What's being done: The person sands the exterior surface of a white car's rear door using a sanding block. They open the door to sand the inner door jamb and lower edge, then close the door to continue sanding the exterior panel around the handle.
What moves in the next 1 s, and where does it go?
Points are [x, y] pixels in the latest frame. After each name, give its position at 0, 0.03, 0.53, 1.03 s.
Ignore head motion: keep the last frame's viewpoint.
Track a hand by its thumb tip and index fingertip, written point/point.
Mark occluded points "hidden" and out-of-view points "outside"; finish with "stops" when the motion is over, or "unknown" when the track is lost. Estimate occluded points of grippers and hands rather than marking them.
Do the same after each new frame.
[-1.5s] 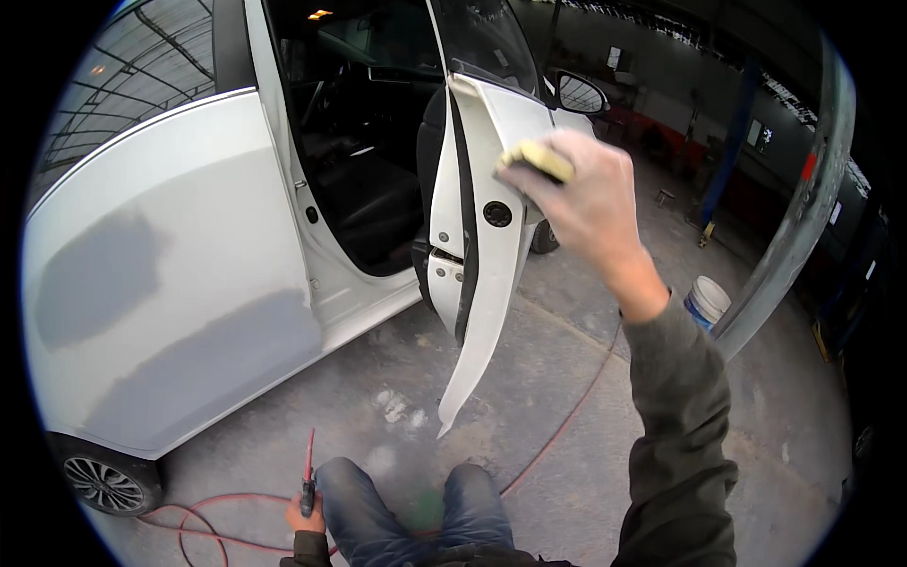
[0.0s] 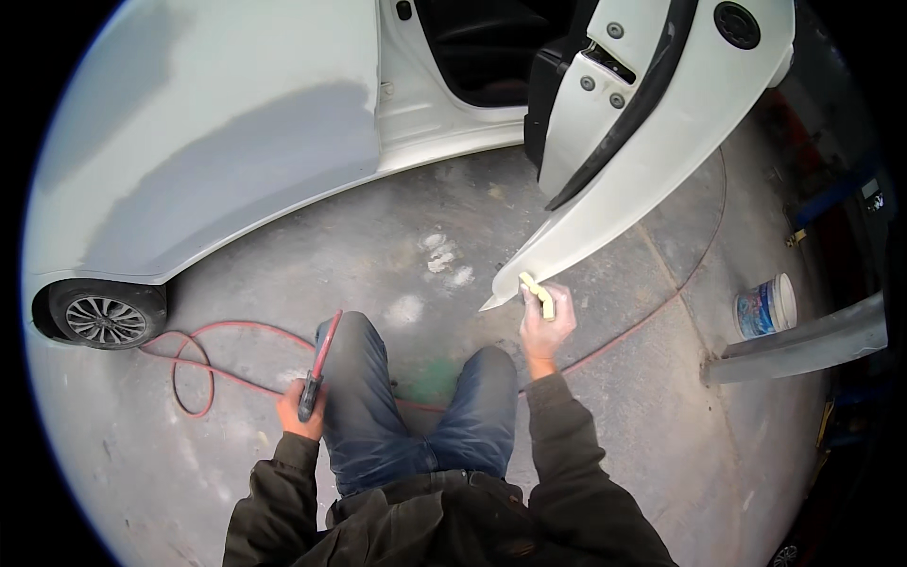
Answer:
yellow sanding block: [539, 293] [536, 295] [506, 316] [495, 330]
air blow gun with red nozzle: [313, 383] [312, 383] [292, 395] [282, 384]
left hand: [320, 387]/[311, 390] [320, 388]/[311, 391] [308, 397]/[302, 401] [295, 389]/[290, 392]
right hand: [528, 284]/[542, 285] [522, 285]/[535, 288] [492, 317]/[506, 315] [475, 322]/[490, 335]

